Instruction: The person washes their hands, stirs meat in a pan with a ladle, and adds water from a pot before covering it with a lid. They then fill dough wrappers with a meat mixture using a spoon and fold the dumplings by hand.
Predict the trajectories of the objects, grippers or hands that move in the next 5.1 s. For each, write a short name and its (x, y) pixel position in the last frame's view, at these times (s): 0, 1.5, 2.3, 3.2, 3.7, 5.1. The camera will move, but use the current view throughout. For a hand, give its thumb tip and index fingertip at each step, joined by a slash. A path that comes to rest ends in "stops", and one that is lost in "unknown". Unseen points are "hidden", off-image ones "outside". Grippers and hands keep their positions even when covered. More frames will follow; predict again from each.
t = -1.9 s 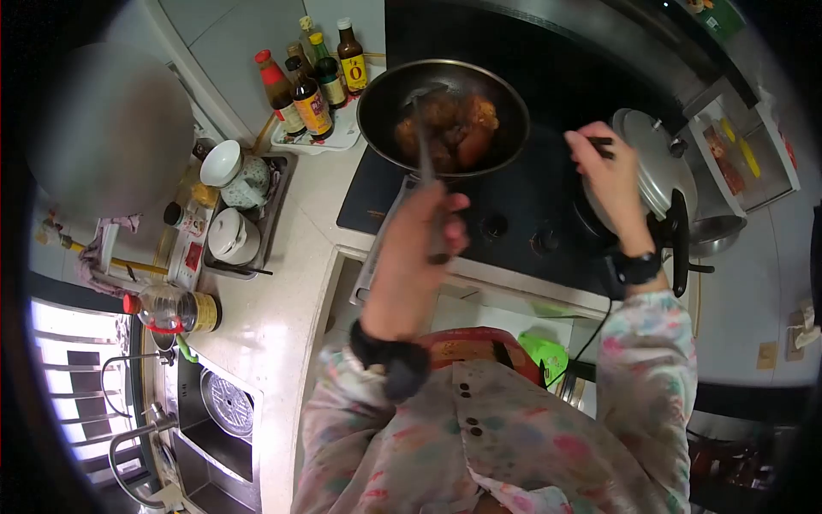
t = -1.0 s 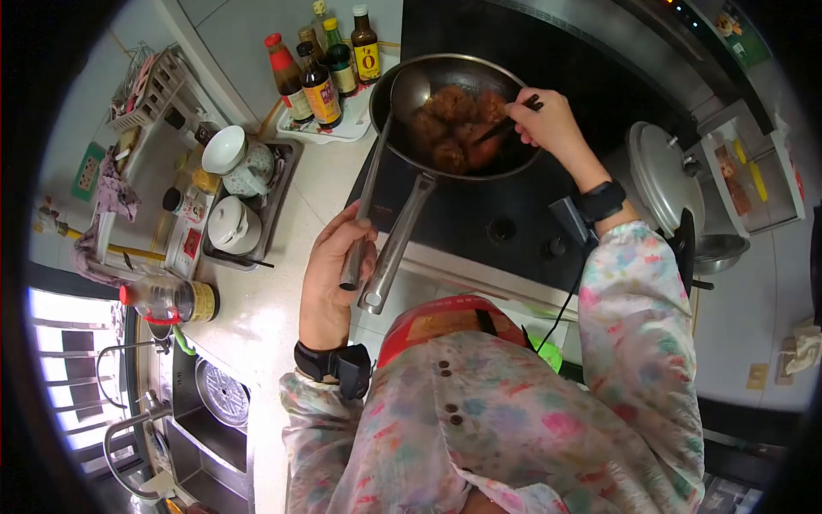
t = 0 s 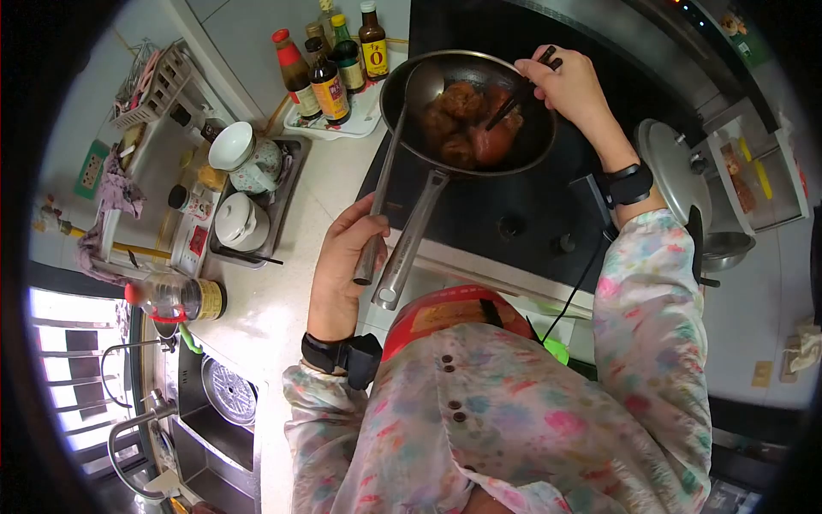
long metal ladle: (388, 164) (393, 162) (458, 176) (416, 178) (429, 166) (442, 158)
pair of black chopsticks: (520, 94) (537, 103) (536, 95) (551, 95) (552, 80) (531, 80)
browned meat chunks: (471, 123) (480, 124) (491, 127) (502, 126) (497, 122) (490, 123)
left hand: (381, 219)/(382, 196) (381, 224)/(379, 196) (394, 298)/(410, 241) (392, 304)/(382, 252) (399, 288)/(390, 235) (402, 277)/(403, 218)
right hand: (522, 62)/(532, 74) (539, 84)/(548, 96) (541, 68)/(550, 81) (566, 71)/(566, 85) (556, 68)/(559, 79) (529, 64)/(534, 75)

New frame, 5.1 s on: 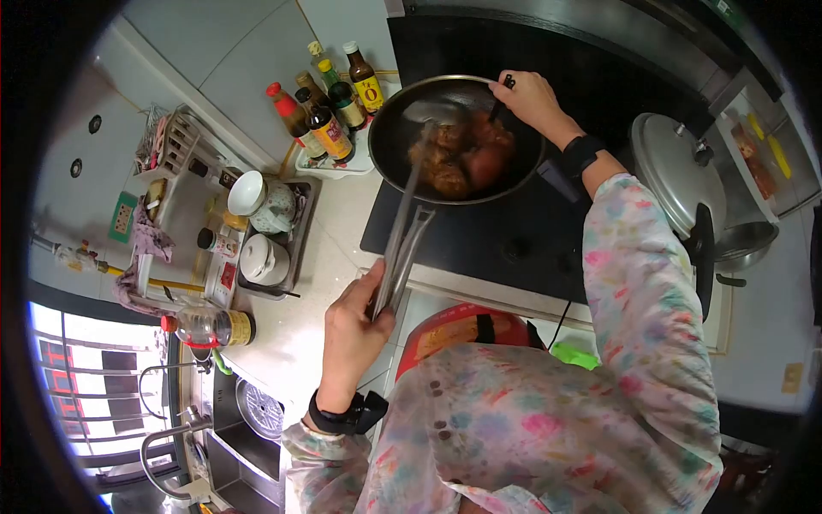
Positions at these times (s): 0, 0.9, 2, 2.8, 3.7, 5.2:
long metal ladle: (407, 199) (441, 188) (456, 192) (407, 213) (435, 211) (442, 205)
pair of black chopsticks: (501, 99) (503, 106) (517, 100) (518, 106) (502, 103) (487, 113)
left hand: (381, 311)/(375, 259) (398, 289)/(412, 235) (400, 313)/(419, 255) (377, 326)/(376, 276) (397, 321)/(402, 270) (414, 292)/(422, 244)
right hand: (495, 83)/(505, 92) (493, 88)/(504, 95) (510, 74)/(521, 84) (514, 83)/(519, 92) (489, 71)/(511, 75) (478, 102)/(487, 103)

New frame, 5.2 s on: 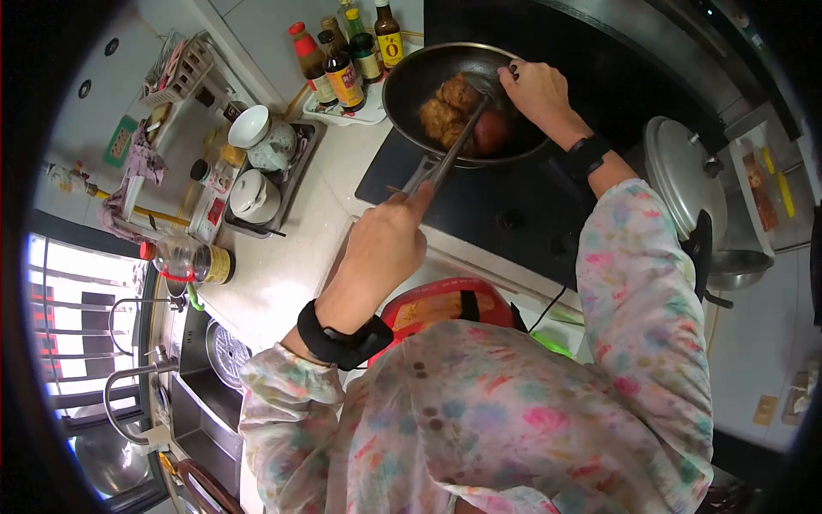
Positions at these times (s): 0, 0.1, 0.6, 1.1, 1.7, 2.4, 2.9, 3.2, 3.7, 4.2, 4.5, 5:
long metal ladle: (451, 154) (451, 147) (400, 151) (387, 161) (387, 173) stops
pair of black chopsticks: (510, 77) (511, 68) (541, 94) (510, 103) (520, 100) (574, 233) (301, 321) (298, 297) (272, 280) (288, 289) stops
small steel pot with green handle: (180, 285) (180, 285) (180, 285) (180, 285) (180, 285) (180, 285) (180, 285) (180, 285) (170, 283) (179, 330) (181, 335) (353, 123)
left hand: (409, 234)/(425, 186) (408, 230)/(425, 183) (386, 217)/(387, 175) (375, 221)/(370, 194) (287, 296)/(288, 281) (267, 369)/(266, 356) (263, 418)/(262, 407) (210, 379)/(214, 368) (183, 290)/(190, 288) (186, 365)/(193, 362) (191, 407)/(199, 392) (301, 257)/(329, 220)
right hand: (504, 65)/(512, 68) (505, 48)/(512, 52) (531, 84)/(539, 86) (511, 92)/(516, 96) (528, 80)/(530, 90) (497, 161)/(490, 200) (275, 333)/(279, 327) (269, 301)/(274, 293) (247, 283)/(249, 272) (365, 319)/(368, 316) (460, 265)/(463, 260) (528, 234)/(529, 231)

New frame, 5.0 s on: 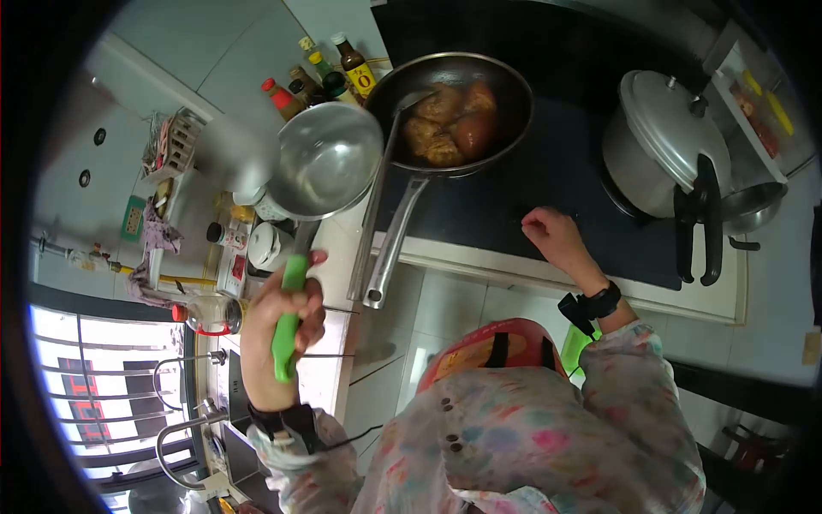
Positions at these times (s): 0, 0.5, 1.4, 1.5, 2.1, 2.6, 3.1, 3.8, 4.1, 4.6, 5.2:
long metal ladle: (379, 182) (379, 182) (379, 182) (379, 182) (379, 182) (379, 182) (379, 182) (364, 186) (356, 195) (268, 310) (273, 459)
small steel pot with green handle: (324, 167) (414, 107) (390, 84) (365, 89) (242, 410) (254, 415) (265, 419) stops
domed steel lid: (753, 207) (753, 207) (753, 207) (753, 207) (753, 207) (753, 207) (744, 210) (806, 236) (736, 107) (445, 114) (458, 101)
left hand: (297, 296)/(321, 258) (390, 187)/(397, 167) (367, 196)/(357, 149) (354, 199)/(335, 155) (265, 428)/(274, 425) (278, 402)/(283, 402) (304, 338)/(295, 325) (365, 239)/(358, 229) (346, 260)/(347, 244) (284, 400)/(302, 379) (297, 481)/(296, 463)
right hand: (528, 227)/(529, 224) (557, 243)/(555, 240) (538, 243)/(536, 240) (530, 244)/(528, 239) (490, 309)/(489, 305) (668, 300)/(668, 297) (743, 236)/(744, 235) unknown

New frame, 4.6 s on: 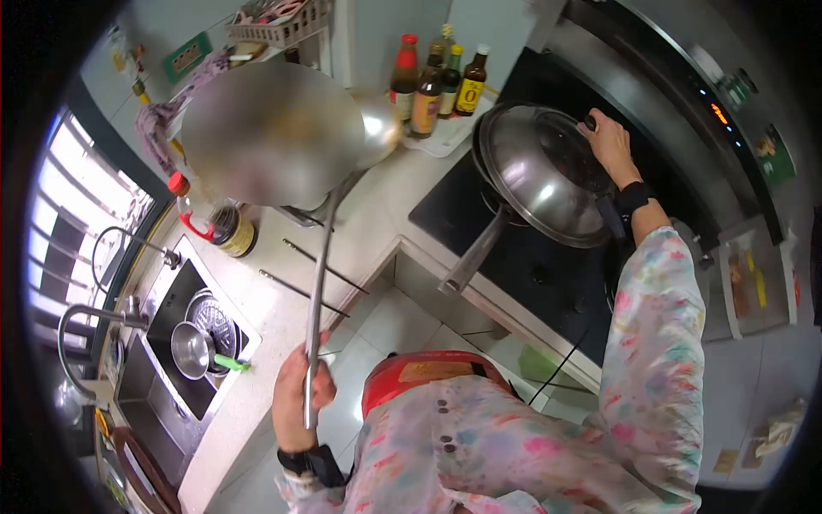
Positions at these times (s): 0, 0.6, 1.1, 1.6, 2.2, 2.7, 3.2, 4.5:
long metal ladle: (326, 244) (211, 411) (215, 371) (219, 357) (236, 362) (250, 377) (242, 369) (242, 369)
black stove knob: (541, 275) hidden hidden (554, 287) (563, 288) (566, 288) (563, 287) hidden
left hand: (299, 354)/(324, 337) (232, 449)/(235, 426) (229, 407)/(236, 388) (231, 402)/(243, 383) (244, 397)/(258, 385) (275, 424)/(291, 410) (288, 427)/(302, 414) outside
right hand: (582, 124)/(591, 112) (561, 124)/(571, 109) (553, 287)/(552, 282) (558, 296)/(559, 277) (552, 293)/(559, 278) (552, 290)/(563, 276) (551, 291)/(561, 278) (509, 291)/(522, 271)

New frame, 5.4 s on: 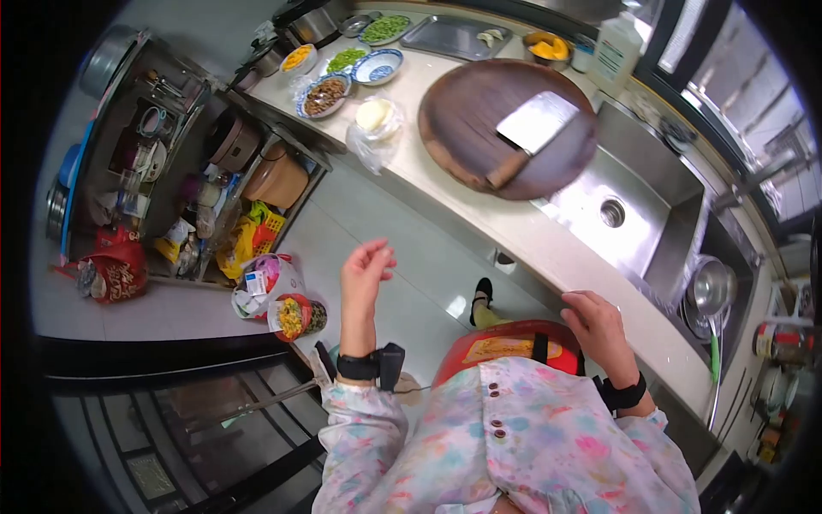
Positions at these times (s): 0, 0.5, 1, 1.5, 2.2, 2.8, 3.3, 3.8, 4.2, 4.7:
single round dough wrapper: (374, 114) (374, 114) (374, 114) (373, 104) (381, 110) (365, 96) (365, 100) (335, 90) (304, 107) (280, 102)
stack of dough wrappers in plastic bag: (374, 121) (374, 121) (374, 121) (374, 121) (374, 121) (364, 102) (364, 108) (363, 103) (340, 91) (335, 86)
left hand: (386, 250)/(385, 240) (361, 119)/(353, 121) (363, 116)/(359, 112) (369, 105)/(370, 101) (377, 110)/(379, 109) (362, 93)/(365, 96) (353, 101)/(357, 96) (324, 83)/(337, 80) (291, 103)/(306, 98) (271, 99)/(286, 96)
right hand: (568, 314)/(570, 304) (434, 157)/(438, 152) (371, 113)/(374, 111) (383, 110)/(380, 105) (386, 113)/(386, 106) (368, 105)/(366, 88) (369, 112)/(368, 99) (366, 118)/(368, 100) (345, 101)/(347, 86) (323, 85)/(327, 82)

